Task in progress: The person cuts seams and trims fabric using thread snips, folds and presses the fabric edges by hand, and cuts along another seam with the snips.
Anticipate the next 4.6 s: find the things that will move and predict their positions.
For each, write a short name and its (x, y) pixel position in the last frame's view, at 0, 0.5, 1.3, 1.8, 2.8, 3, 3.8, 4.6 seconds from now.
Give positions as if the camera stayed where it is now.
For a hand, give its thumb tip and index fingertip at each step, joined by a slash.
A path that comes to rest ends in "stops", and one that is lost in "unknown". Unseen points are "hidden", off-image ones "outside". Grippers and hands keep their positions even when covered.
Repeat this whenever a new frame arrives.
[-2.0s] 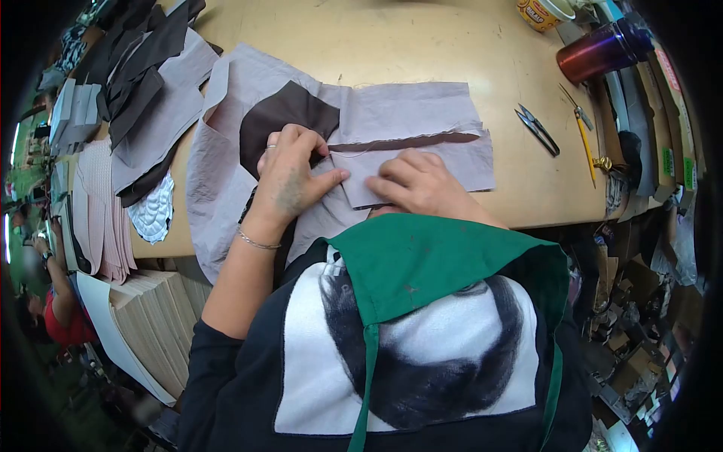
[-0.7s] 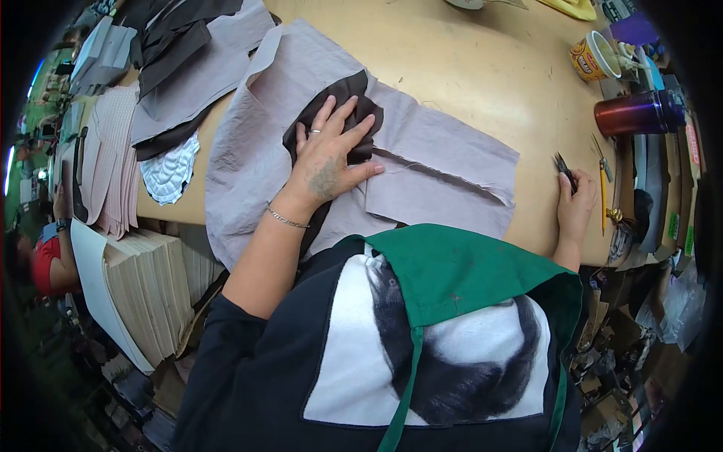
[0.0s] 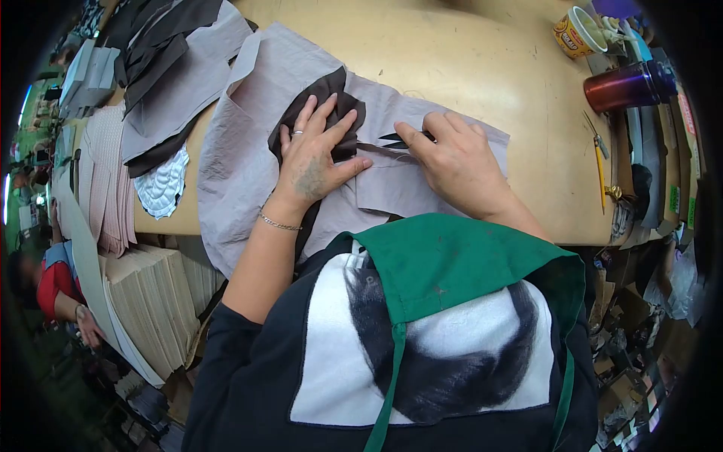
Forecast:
black thread snips: (407, 140) (393, 139) (391, 136) (406, 132) (376, 138) (380, 135) (540, 115) (558, 136)
lilac garment piece with dark brown lining: (342, 147) (343, 144) (346, 141) (343, 139) (344, 140) (344, 141) (347, 139) (358, 138)
right hand: (423, 154)/(405, 129) (408, 152)/(395, 127) (397, 149)/(405, 139) (422, 143)/(420, 132) (394, 145)/(393, 135) (389, 147)/(394, 138) (538, 124)/(546, 112) (492, 168)/(498, 162)

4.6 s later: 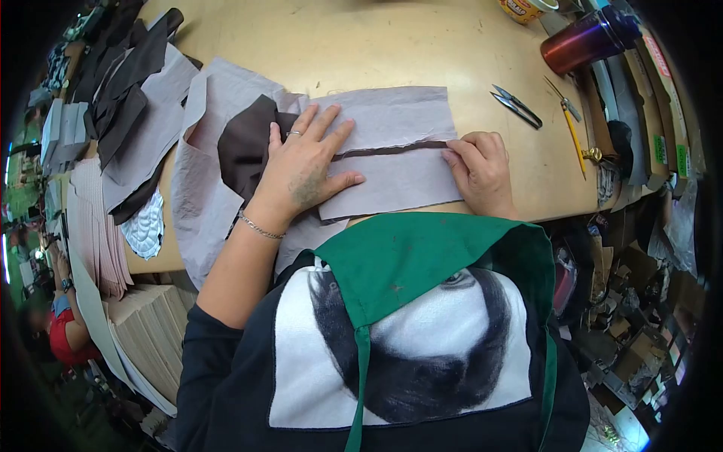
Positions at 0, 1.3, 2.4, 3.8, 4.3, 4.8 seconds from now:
lilac garment piece with dark brown lining: (303, 156) (299, 147) (297, 158) (316, 152) (328, 156) (319, 158)
left hand: (357, 177)/(347, 125) (391, 185)/(409, 108) (424, 169)/(426, 109) (426, 173)/(425, 111) (429, 181)/(428, 118) unknown
right hand: (447, 157)/(451, 149) (431, 157)/(416, 141) (447, 161)/(438, 139) (462, 167)/(462, 146) (462, 160)/(454, 152) (458, 162)/(436, 151)

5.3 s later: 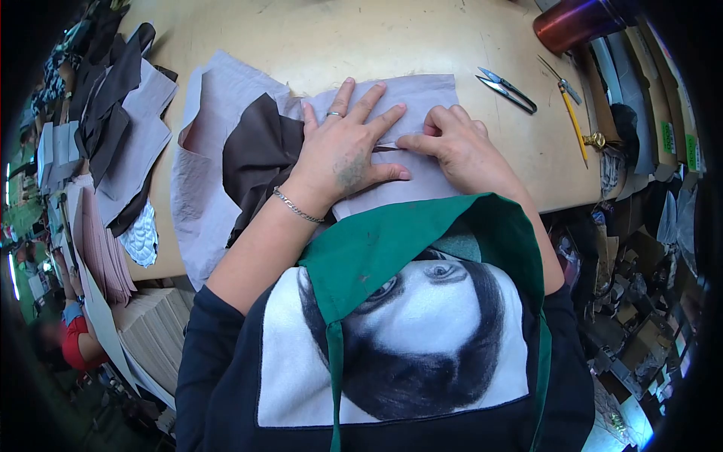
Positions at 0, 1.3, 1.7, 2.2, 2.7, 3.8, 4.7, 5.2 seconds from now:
right hand: (433, 153)/(404, 146) (421, 153)/(399, 140) (495, 140)/(477, 123) (429, 146)/(415, 145) (422, 155)/(392, 151) (445, 153)/(417, 141) (402, 150)/(395, 142) (403, 146)/(399, 135)

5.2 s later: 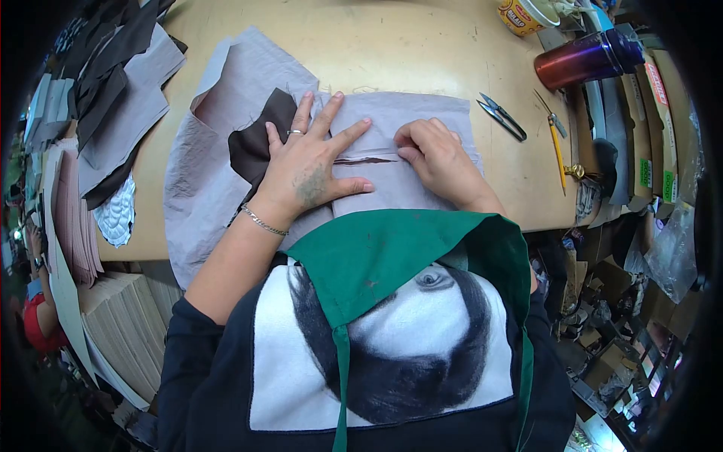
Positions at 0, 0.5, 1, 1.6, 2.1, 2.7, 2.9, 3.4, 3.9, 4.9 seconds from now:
lilac garment piece with dark brown lining: (296, 160) (295, 160) (293, 161) (290, 165) (307, 164) (297, 149) (297, 142) (296, 157) (316, 151) (315, 146)
right hand: (404, 154)/(402, 144) (419, 165)/(400, 153) (448, 164)/(423, 153) (458, 158)/(446, 149) (401, 169)/(398, 157) (391, 168)/(391, 154) (388, 166)/(392, 149) (399, 167)/(404, 146) (395, 170)/(403, 150) (393, 175)/(400, 154)

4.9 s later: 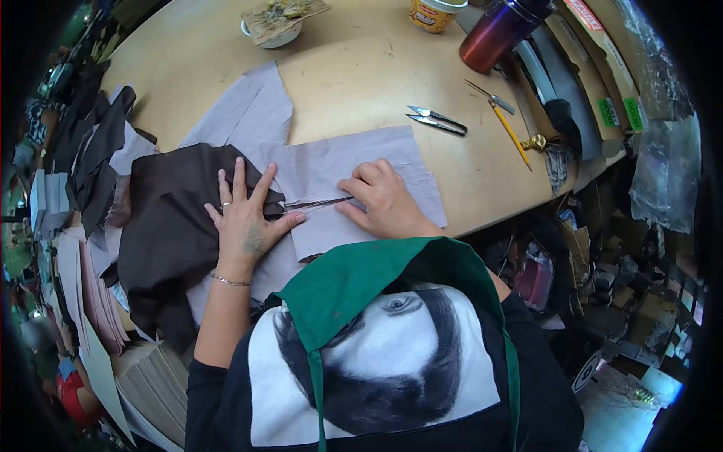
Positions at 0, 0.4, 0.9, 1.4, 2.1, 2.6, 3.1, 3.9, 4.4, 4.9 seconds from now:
right hand: (343, 209)/(343, 189) (344, 213)/(340, 198) (336, 209)/(324, 200) (337, 209)/(326, 202) (336, 214)/(312, 206) (335, 214)/(309, 206) (334, 214)/(309, 205) (332, 218)/(304, 204) (325, 234)/(296, 204) (334, 216)/(320, 195)

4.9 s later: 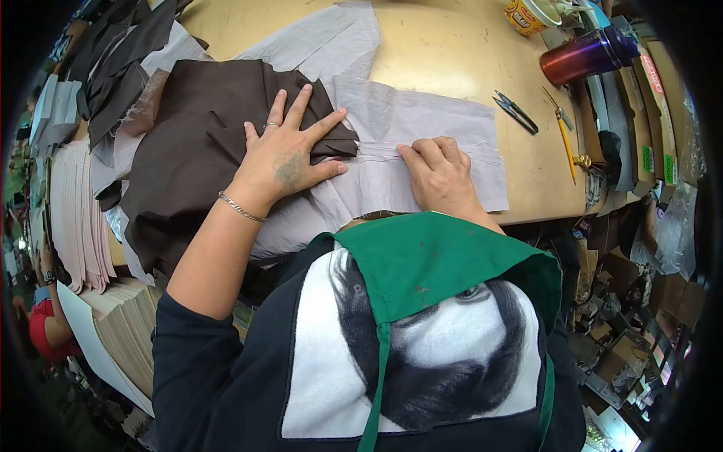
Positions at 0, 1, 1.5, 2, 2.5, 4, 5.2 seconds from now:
right hand: (410, 172)/(402, 146) (459, 192)/(458, 157) (390, 168)/(373, 148) (385, 163)/(369, 137) (392, 183)/(381, 151) (484, 173)/(481, 149) (464, 224)/(474, 193)

